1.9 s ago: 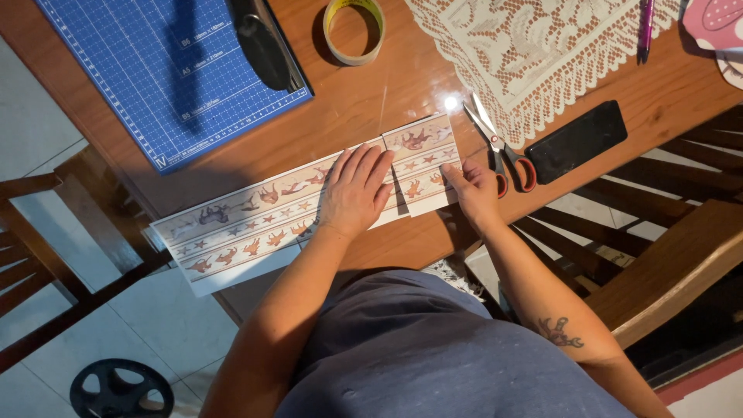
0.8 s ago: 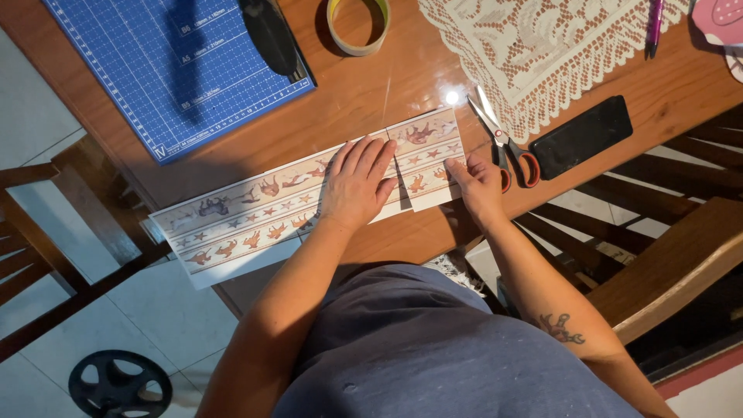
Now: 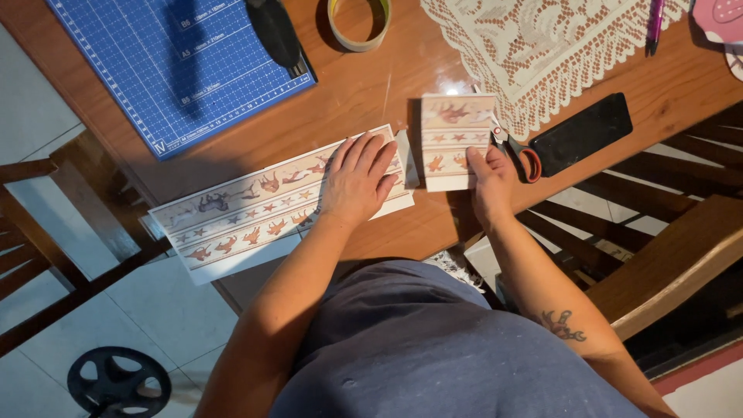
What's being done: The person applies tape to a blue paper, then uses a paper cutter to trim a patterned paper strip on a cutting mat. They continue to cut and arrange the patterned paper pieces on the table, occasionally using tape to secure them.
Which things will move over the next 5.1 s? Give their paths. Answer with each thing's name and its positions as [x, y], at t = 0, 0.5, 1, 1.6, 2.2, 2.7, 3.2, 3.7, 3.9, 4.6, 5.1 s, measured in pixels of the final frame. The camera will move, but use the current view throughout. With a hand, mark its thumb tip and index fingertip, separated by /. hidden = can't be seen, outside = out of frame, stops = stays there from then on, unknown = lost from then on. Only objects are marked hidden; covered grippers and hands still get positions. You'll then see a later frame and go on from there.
long patterned paper strip: [284, 206] [305, 225] [311, 228] [306, 226] [298, 227] stops
short patterned paper piece: [456, 142] [473, 135] [473, 138] [471, 138] [429, 150] stops
left hand: [399, 174]/[395, 142] [408, 162]/[405, 133] [409, 174]/[401, 122] [407, 176]/[394, 139] [396, 177]/[391, 149] [390, 176]/[391, 145] [394, 177]/[393, 142] stops
right hand: [467, 141]/[466, 149] [486, 135]/[484, 142] [483, 137]/[481, 142] [482, 137]/[480, 144] [448, 148]/[451, 156] stops

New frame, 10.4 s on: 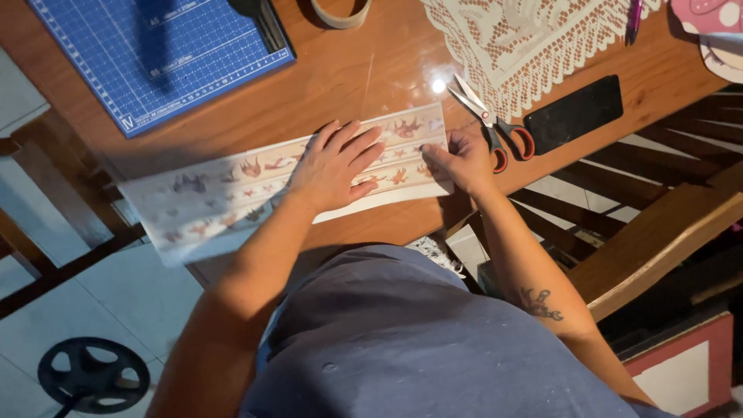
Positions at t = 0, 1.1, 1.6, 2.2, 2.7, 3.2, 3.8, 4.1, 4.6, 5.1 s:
left hand: [377, 183]/[384, 145] [388, 195]/[380, 148] [386, 193]/[376, 146] [387, 194]/[375, 145] [391, 195]/[376, 146] stops
right hand: [423, 147]/[432, 150] [420, 153]/[431, 159] [430, 157]/[440, 160] [430, 162]/[435, 160] [426, 161]/[432, 159] [427, 163]/[433, 159] [426, 164]/[433, 162] [423, 161]/[432, 160] stops

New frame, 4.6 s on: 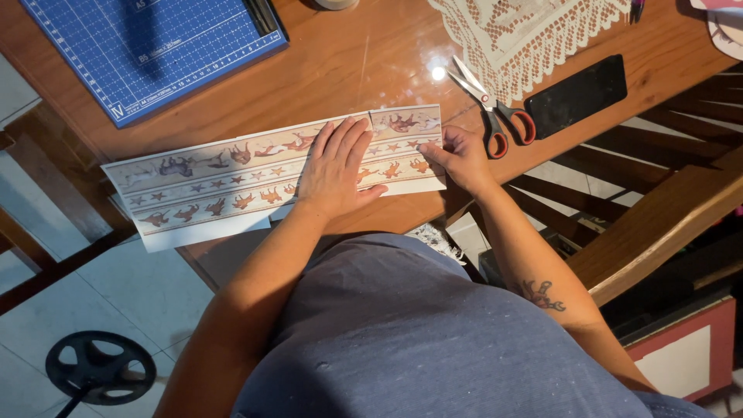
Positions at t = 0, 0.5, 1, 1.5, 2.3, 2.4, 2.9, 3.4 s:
left hand: [389, 187]/[371, 132] [389, 186]/[382, 131] [388, 186]/[376, 125] [386, 187]/[376, 126] [387, 191]/[369, 126] [387, 192]/[368, 127] [390, 212]/[390, 171] [387, 221]/[392, 184]
right hand: [416, 146]/[427, 147] [416, 147]/[427, 147] [418, 147]/[427, 148] [435, 130]/[439, 119] [394, 162]/[374, 135] [383, 155]/[372, 124] [376, 124]/[367, 89] [375, 137]/[379, 81]

